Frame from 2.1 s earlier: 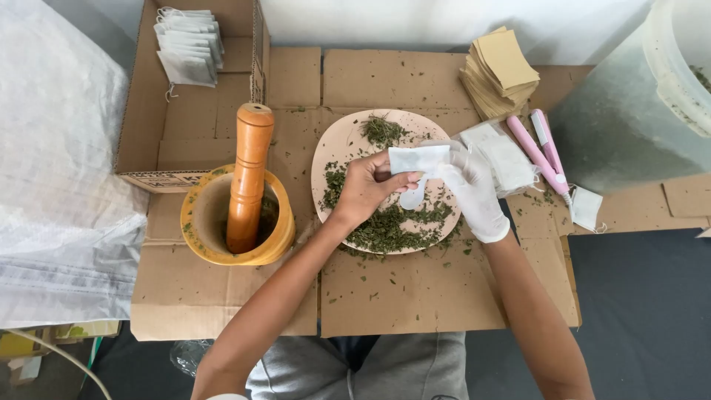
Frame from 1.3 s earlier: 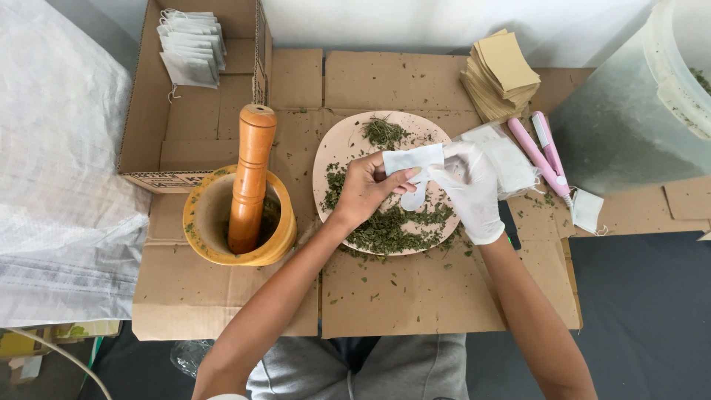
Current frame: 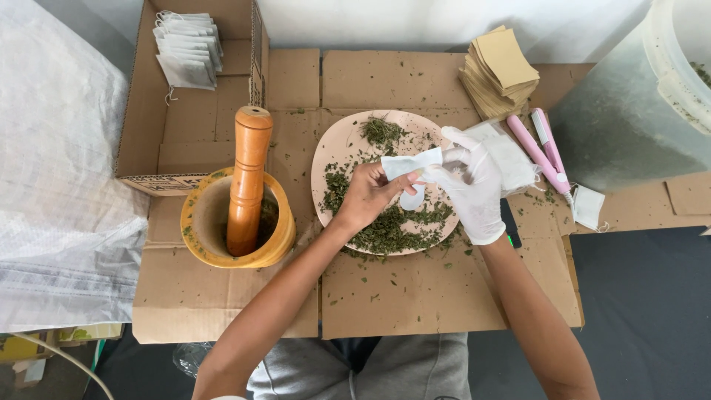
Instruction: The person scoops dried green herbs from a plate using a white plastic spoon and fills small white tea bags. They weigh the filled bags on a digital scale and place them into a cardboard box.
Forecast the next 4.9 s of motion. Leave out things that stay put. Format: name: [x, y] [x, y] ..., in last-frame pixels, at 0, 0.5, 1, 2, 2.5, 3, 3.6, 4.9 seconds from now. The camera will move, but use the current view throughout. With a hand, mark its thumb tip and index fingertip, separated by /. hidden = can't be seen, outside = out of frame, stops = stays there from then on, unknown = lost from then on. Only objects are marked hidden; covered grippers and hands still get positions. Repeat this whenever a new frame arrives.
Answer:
filled white tea bag: [412, 164] [399, 149] [400, 165] [408, 161] [411, 179] [412, 185] [410, 166] [418, 169]
left hand: [412, 181]/[415, 176] [402, 161]/[408, 165] [410, 171]/[415, 163] [409, 166]/[420, 169] [416, 172]/[410, 174] [420, 180]/[417, 187] [414, 178]/[416, 154] [424, 195]/[427, 169]
right hand: [425, 169]/[445, 133] [444, 155]/[441, 146] [427, 167]/[433, 155] [429, 161]/[434, 148] [427, 165]/[433, 151] [425, 166]/[431, 158] [426, 164]/[432, 154] [434, 158]/[443, 154]

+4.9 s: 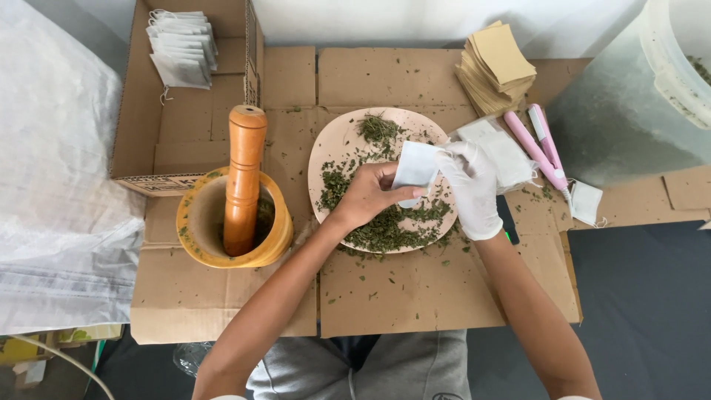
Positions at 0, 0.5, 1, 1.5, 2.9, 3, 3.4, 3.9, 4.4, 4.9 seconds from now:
filled white tea bag: [417, 168] [408, 173] [405, 182] [406, 178] [416, 160] [415, 160] [409, 178] [421, 167] [409, 154] [434, 151]
left hand: [422, 193]/[425, 167] [419, 177]/[422, 168] [422, 181]/[421, 186] [421, 185]/[420, 189] [412, 170]/[418, 163] [411, 167]/[419, 155] [411, 172]/[412, 172] [422, 189]/[422, 172] [413, 167]/[415, 152] [399, 158]/[405, 146]
right hand: [432, 156]/[441, 153] [420, 167]/[430, 162] [415, 173]/[425, 167] [422, 166]/[423, 166] [419, 167]/[427, 156] [424, 171]/[433, 159] [422, 169]/[430, 162] [439, 153]/[442, 151] [417, 172]/[423, 162] [441, 155]/[449, 147]

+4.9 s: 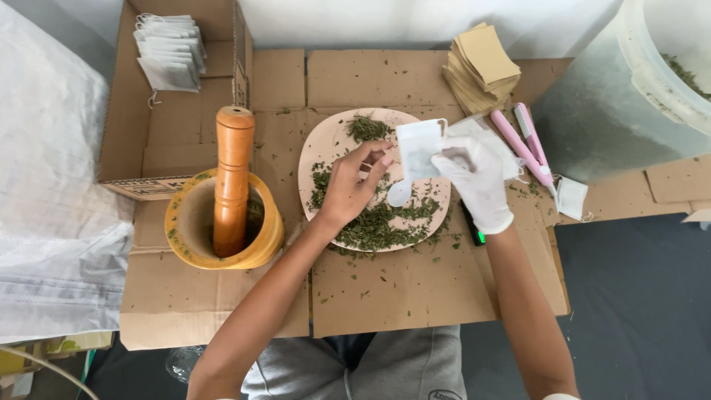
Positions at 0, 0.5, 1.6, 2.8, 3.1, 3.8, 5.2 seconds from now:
filled white tea bag: [420, 149] [489, 200] [480, 204] [481, 207] [483, 204] [484, 210] [484, 210]
small black digital scale: [472, 223] [472, 223] [472, 223] [472, 223] [472, 223] [472, 223] [486, 227]
right hand: [426, 153]/[434, 145] [502, 202]/[505, 194] [527, 198]/[505, 189] [516, 206]/[497, 185] [516, 194]/[496, 172] [516, 176]/[525, 157] [457, 224]/[475, 186]

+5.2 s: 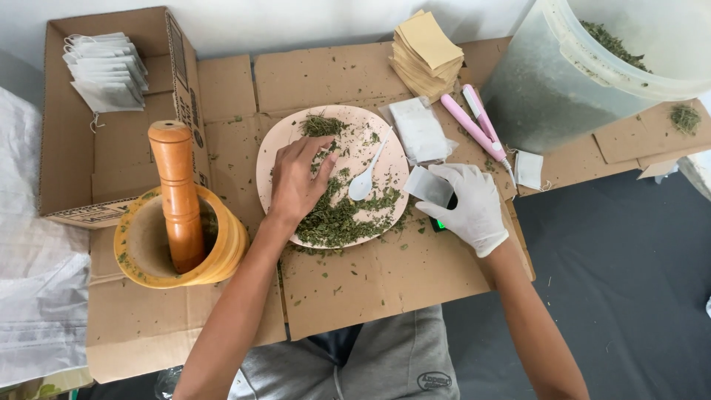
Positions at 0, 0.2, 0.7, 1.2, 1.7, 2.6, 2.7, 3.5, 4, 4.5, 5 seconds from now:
filled white tea bag: [429, 187] [429, 187] [429, 187] [429, 187] [429, 187] [429, 187] [429, 187] [429, 187] [442, 196] [366, 131] [228, 71]
left hand: [333, 153]/[333, 139] [333, 153]/[333, 138] [333, 154]/[332, 140] [333, 153]/[332, 139] [337, 153]/[335, 141] [337, 153]/[335, 140] [338, 153]/[336, 140] [337, 153]/[335, 141] [335, 153]/[335, 139] [338, 163]/[338, 143] [263, 138]/[258, 126]
right hand: [418, 209]/[430, 169] [425, 209]/[439, 172] [438, 209]/[454, 175] [445, 214]/[456, 172] [447, 210]/[460, 173] [517, 181]/[515, 161] [522, 180]/[522, 162] [523, 180]/[521, 164] [439, 198]/[441, 178] [380, 134]/[392, 127] [234, 62]/[240, 50]

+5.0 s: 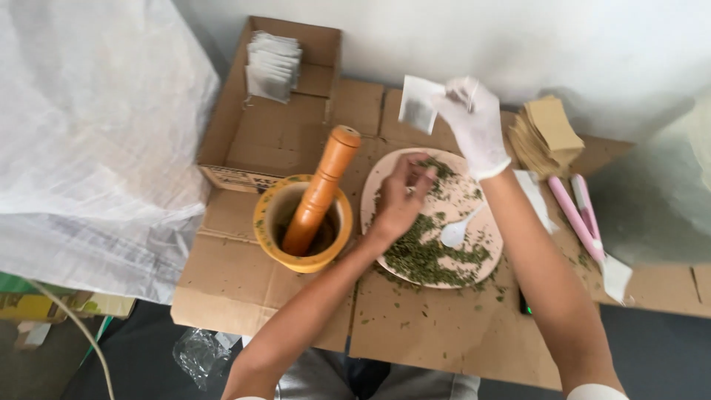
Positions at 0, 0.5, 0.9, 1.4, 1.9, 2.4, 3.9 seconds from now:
filled white tea bag: [420, 104] [291, 84] [293, 86] [291, 83] [292, 88] stops
plastic pack of empty tea bags: [533, 200] [533, 200] [533, 200] [533, 200] [533, 200] [533, 200] [563, 213]
left hand: [433, 172]/[428, 159] [453, 216]/[454, 215] [479, 224]/[476, 220] [480, 233]/[471, 227] [466, 227]/[469, 220] [458, 206]/[463, 194] [493, 219]/[494, 215]
right hand: [434, 100]/[445, 93] [294, 67]/[289, 76] [271, 61]/[282, 50] [303, 93]/[301, 43] [289, 90]/[305, 50] [420, 155]/[418, 135] [579, 249]/[587, 246]

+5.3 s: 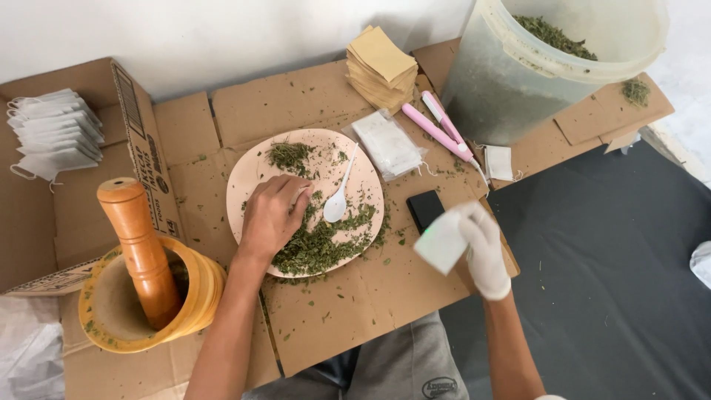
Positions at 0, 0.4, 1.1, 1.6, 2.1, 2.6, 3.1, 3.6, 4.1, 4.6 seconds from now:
empty white tea bag: [442, 241] [431, 254] [423, 253] [312, 183] [303, 187] [300, 189] [298, 187] [298, 191] [301, 191] [295, 186]
left hand: [307, 191]/[310, 185] [307, 191]/[308, 188] [305, 190]/[307, 184] [313, 189]/[317, 185] [309, 187]/[302, 188] [297, 179]/[299, 186] [305, 183]/[297, 182] [296, 175]/[306, 175] [294, 175]/[301, 175] [303, 179]/[298, 165]
right hand: [461, 215]/[449, 220] [446, 231]/[440, 237] [434, 228]/[428, 235] [324, 184]/[324, 171] [309, 184]/[309, 170] [310, 191]/[320, 179] [306, 188]/[315, 176] stops

